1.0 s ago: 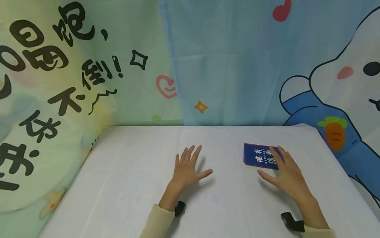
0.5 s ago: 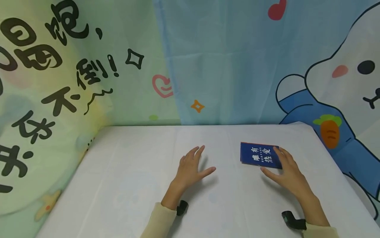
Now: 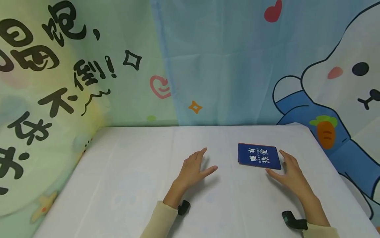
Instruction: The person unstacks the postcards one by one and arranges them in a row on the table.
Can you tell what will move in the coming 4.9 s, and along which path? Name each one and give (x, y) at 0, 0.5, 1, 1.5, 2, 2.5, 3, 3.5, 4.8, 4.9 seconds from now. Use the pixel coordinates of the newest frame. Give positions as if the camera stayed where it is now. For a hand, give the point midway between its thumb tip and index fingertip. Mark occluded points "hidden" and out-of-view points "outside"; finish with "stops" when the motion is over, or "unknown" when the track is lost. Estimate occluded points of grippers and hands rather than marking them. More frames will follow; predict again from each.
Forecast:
left hand: (218, 156) (223, 157) (230, 163) (234, 164) (241, 163) (247, 160) (247, 161) (247, 162) (246, 152) (245, 152)
right hand: (278, 158) (280, 158) (281, 156) (278, 156) (279, 155) (280, 158) (281, 157) (283, 151) (279, 151) (278, 152)

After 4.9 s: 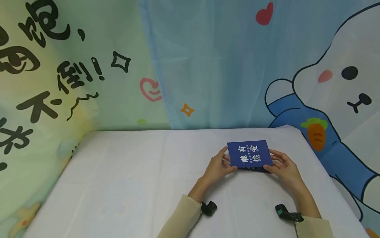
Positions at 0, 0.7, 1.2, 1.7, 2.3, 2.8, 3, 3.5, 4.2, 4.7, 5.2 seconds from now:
blue postcard with four large white characters: (249, 154) (249, 159) (251, 169) (252, 180) (252, 187) stops
left hand: (238, 155) (238, 160) (238, 169) (239, 177) (240, 186) (238, 185) (238, 185) (238, 183) (241, 171) (241, 166) (240, 164)
right hand: (271, 155) (272, 159) (275, 172) (277, 178) (277, 182) (276, 180) (277, 179) (277, 178) (281, 172) (279, 166) (276, 163)

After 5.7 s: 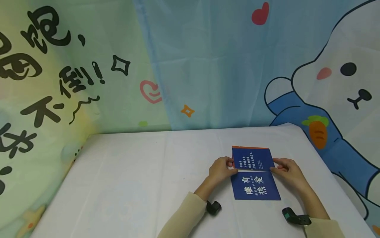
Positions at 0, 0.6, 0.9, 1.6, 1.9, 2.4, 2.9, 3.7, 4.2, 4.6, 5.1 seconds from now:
blue postcard with lines of small white text: (253, 159) (253, 159) (253, 159) (249, 161) (247, 162) (242, 164) (236, 167) (228, 173) (223, 175) (217, 177) (213, 180)
left hand: (241, 164) (241, 163) (241, 163) (237, 163) (233, 162) (229, 166) (224, 167) (216, 172) (210, 175) (205, 177) (201, 180)
right hand: (277, 162) (278, 160) (279, 161) (272, 164) (270, 165) (265, 167) (261, 169) (254, 174) (248, 178) (243, 181) (239, 183)

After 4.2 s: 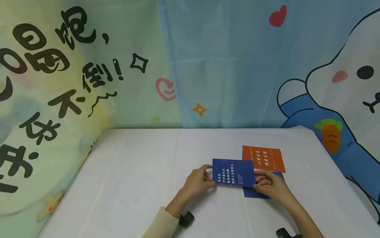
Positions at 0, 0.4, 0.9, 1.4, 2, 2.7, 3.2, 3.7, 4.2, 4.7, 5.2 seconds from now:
blue postcard with lines of small white text: (234, 173) (228, 175) (224, 178) (222, 182) stops
left hand: (221, 173) (216, 175) (212, 177) (210, 182) (209, 183) (208, 179) (212, 172) (221, 168) (233, 170) (243, 170) (252, 167)
right hand: (259, 177) (254, 180) (249, 182) (248, 184) (247, 186) (247, 185) (250, 182) (262, 175) (271, 173) (278, 169) (282, 164)

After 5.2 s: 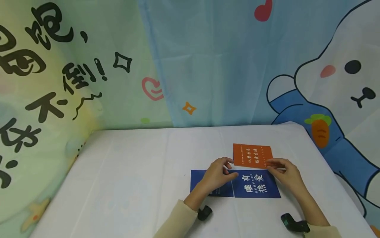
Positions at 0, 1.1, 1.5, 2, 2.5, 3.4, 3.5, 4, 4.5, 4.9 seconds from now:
orange postcard with white text: (253, 156) (253, 156) (252, 156) (252, 155) (252, 154) (246, 153) (245, 153) (241, 154) (233, 156) (226, 159)
left hand: (241, 166) (240, 161) (241, 163) (242, 162) (241, 159) (233, 156) (233, 155) (229, 155) (221, 158) (215, 160)
right hand: (272, 162) (277, 162) (277, 161) (276, 157) (278, 154) (269, 157) (268, 157) (264, 158) (257, 159) (250, 160)

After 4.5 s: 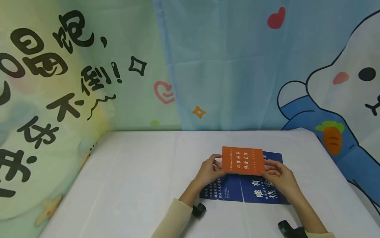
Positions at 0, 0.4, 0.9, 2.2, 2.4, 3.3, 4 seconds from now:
orange postcard with white text: (243, 161) (236, 163) (226, 166) (198, 172) (193, 173) (180, 181) (179, 184)
left hand: (231, 161) (224, 164) (214, 167) (187, 174) (182, 175) (171, 181) (170, 185)
right hand: (267, 164) (261, 165) (251, 167) (223, 171) (218, 174) (206, 183) (204, 185)

